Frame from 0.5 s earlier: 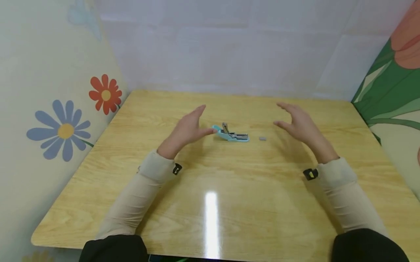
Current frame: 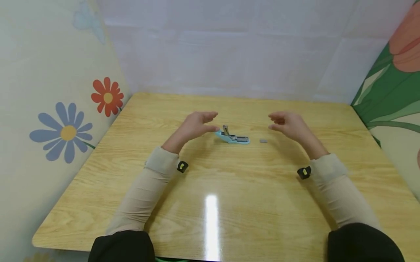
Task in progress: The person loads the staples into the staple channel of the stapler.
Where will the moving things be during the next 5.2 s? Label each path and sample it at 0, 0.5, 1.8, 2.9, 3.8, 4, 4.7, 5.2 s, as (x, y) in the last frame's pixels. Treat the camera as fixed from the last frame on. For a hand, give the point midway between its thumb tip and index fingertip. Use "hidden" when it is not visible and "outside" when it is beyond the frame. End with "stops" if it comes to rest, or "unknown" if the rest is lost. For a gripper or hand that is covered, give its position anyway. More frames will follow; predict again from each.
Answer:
small strip of metal staples: (263, 141) (263, 141) (262, 140) (269, 122) (250, 124) (249, 125) (242, 136) (241, 137)
left hand: (206, 120) (208, 127) stops
right hand: (255, 121) (253, 134) (249, 141) (255, 122) (236, 125) (235, 126) (230, 137) (230, 137)

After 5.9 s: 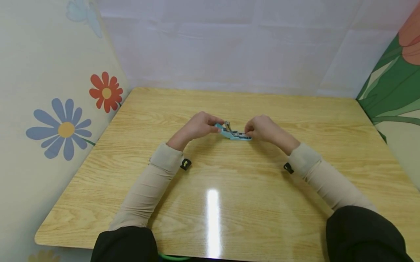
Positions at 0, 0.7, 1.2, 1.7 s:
light blue stapler: (234, 135) (236, 134) (242, 133) (247, 133)
left hand: (210, 126) (214, 124) (229, 121) (238, 125)
right hand: (231, 134) (234, 134) (236, 134) (240, 135)

